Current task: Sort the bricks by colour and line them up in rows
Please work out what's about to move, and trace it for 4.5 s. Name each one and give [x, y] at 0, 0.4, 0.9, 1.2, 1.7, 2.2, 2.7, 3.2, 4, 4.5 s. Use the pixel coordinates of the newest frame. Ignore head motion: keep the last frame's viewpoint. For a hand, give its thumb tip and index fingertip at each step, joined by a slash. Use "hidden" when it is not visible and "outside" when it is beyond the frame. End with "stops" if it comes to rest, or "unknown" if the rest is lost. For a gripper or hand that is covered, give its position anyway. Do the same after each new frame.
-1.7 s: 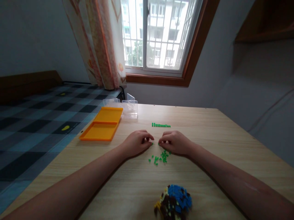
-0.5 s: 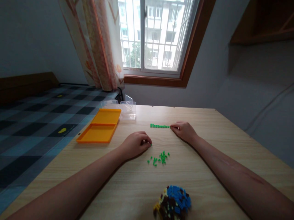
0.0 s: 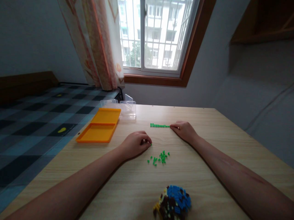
small green brick: [151, 144] [151, 145] [155, 143] [160, 139] [166, 132] [172, 127] stops
left hand: [148, 144]/[151, 145] [142, 144]/[147, 143] [142, 140]/[145, 140] [143, 140]/[146, 140] [143, 141]/[146, 142] [143, 142]/[146, 143] [143, 142]/[146, 143] [143, 142]/[146, 143] [143, 143]/[147, 144] [150, 147]/[149, 147]
right hand: [171, 127]/[170, 129] [165, 133]/[162, 133] [157, 143]/[154, 145] [164, 137]/[161, 139] [175, 127]/[174, 128] [173, 126]/[171, 127] [173, 126]/[171, 126] [173, 126]/[171, 127] [174, 125]/[172, 126] [175, 123]/[174, 124]

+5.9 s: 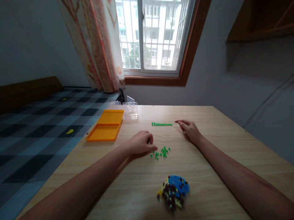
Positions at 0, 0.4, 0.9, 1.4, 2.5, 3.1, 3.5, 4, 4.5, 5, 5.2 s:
small green brick: hidden hidden hidden hidden [152, 156] [152, 156] [152, 156] [152, 155] [154, 147] hidden hidden
left hand: [156, 149]/[151, 145] [156, 151]/[151, 145] [158, 152]/[151, 145] [158, 144]/[151, 143] [154, 135]/[148, 138] [152, 147]/[147, 144] [152, 153]/[147, 146] [152, 154]/[147, 146] [153, 145]/[146, 142] [157, 140]/[155, 140] [154, 142]/[157, 144]
right hand: [178, 122]/[175, 123] [177, 123]/[174, 124] [177, 124]/[174, 125] [177, 123]/[174, 124] [174, 130]/[170, 130] [168, 143]/[165, 145] [168, 147]/[165, 147] [168, 145]/[165, 146] [169, 146]/[164, 146] [169, 149]/[165, 147] [169, 149]/[165, 147]

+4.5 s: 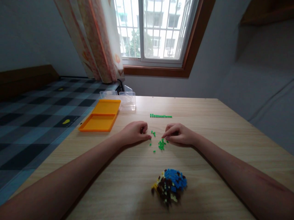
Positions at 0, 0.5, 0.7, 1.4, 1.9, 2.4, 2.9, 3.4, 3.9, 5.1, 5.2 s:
small green brick: hidden hidden hidden hidden hidden hidden [164, 144] [168, 141] [167, 139] hidden hidden
left hand: [150, 137]/[143, 134] [155, 132]/[152, 132] [151, 134]/[154, 136] [146, 136]/[155, 137] [147, 136]/[156, 137] [152, 137]/[160, 138] [150, 135]/[160, 132] [150, 134]/[157, 133] stops
right hand: [166, 139]/[162, 139] [166, 141]/[162, 139] [167, 142]/[162, 140] [166, 137]/[164, 136] [168, 136]/[165, 137] [168, 133]/[165, 133] [165, 146]/[165, 144] [170, 139]/[167, 139] [171, 140]/[167, 142] [176, 119]/[174, 119] [176, 119]/[174, 118]

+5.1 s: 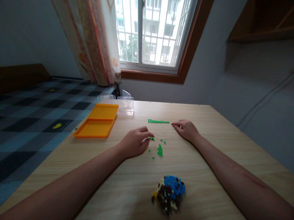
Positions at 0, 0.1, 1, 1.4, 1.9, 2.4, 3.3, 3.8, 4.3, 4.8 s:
left hand: [149, 139]/[154, 139] [149, 139]/[154, 139] [151, 140]/[155, 134] [151, 141]/[155, 136] [150, 140]/[155, 136] [150, 140]/[155, 137] [147, 141]/[154, 142] [146, 140]/[155, 141] [149, 147]/[159, 149] [150, 150]/[160, 151]
right hand: [174, 125]/[172, 125] [174, 124]/[172, 124] [173, 124]/[171, 123] [173, 124]/[170, 123] [173, 124]/[171, 124] [173, 124]/[171, 123] [174, 125]/[170, 123] [164, 144]/[160, 141] [163, 143]/[160, 143] [165, 147]/[161, 149]

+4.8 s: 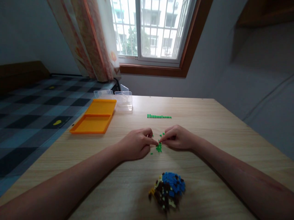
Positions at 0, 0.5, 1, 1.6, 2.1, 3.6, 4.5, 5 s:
left hand: [147, 145]/[159, 146] [147, 144]/[159, 147] [148, 146]/[161, 149] [147, 145]/[159, 147] [146, 145]/[159, 147] [149, 144]/[160, 143] [147, 147]/[157, 150] [144, 137]/[155, 139]
right hand: [164, 143]/[159, 145] [164, 145]/[160, 146] [166, 147]/[162, 149] [164, 146]/[159, 147] [165, 147]/[161, 148] [167, 147]/[162, 150] [165, 151]/[160, 153] [162, 152]/[159, 154]

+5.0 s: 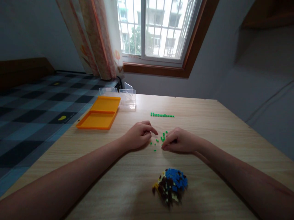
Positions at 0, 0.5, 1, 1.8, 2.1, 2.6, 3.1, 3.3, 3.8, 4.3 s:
narrow green brick: hidden hidden hidden hidden hidden [154, 132] [154, 132] [154, 133] [169, 127] [174, 125]
left hand: [148, 134]/[158, 136] [149, 136]/[157, 138] [155, 142]/[158, 143] [156, 146]/[158, 147] [156, 141]/[159, 143] [151, 126]/[152, 127] [151, 122]/[152, 123] stops
right hand: [165, 149]/[162, 151] [172, 139]/[169, 140] [172, 145]/[171, 145] [169, 148]/[166, 147] [167, 148]/[164, 146] [164, 149]/[159, 146] [162, 137]/[156, 135] [160, 136]/[154, 133] [170, 125]/[168, 128] [177, 122]/[177, 123]

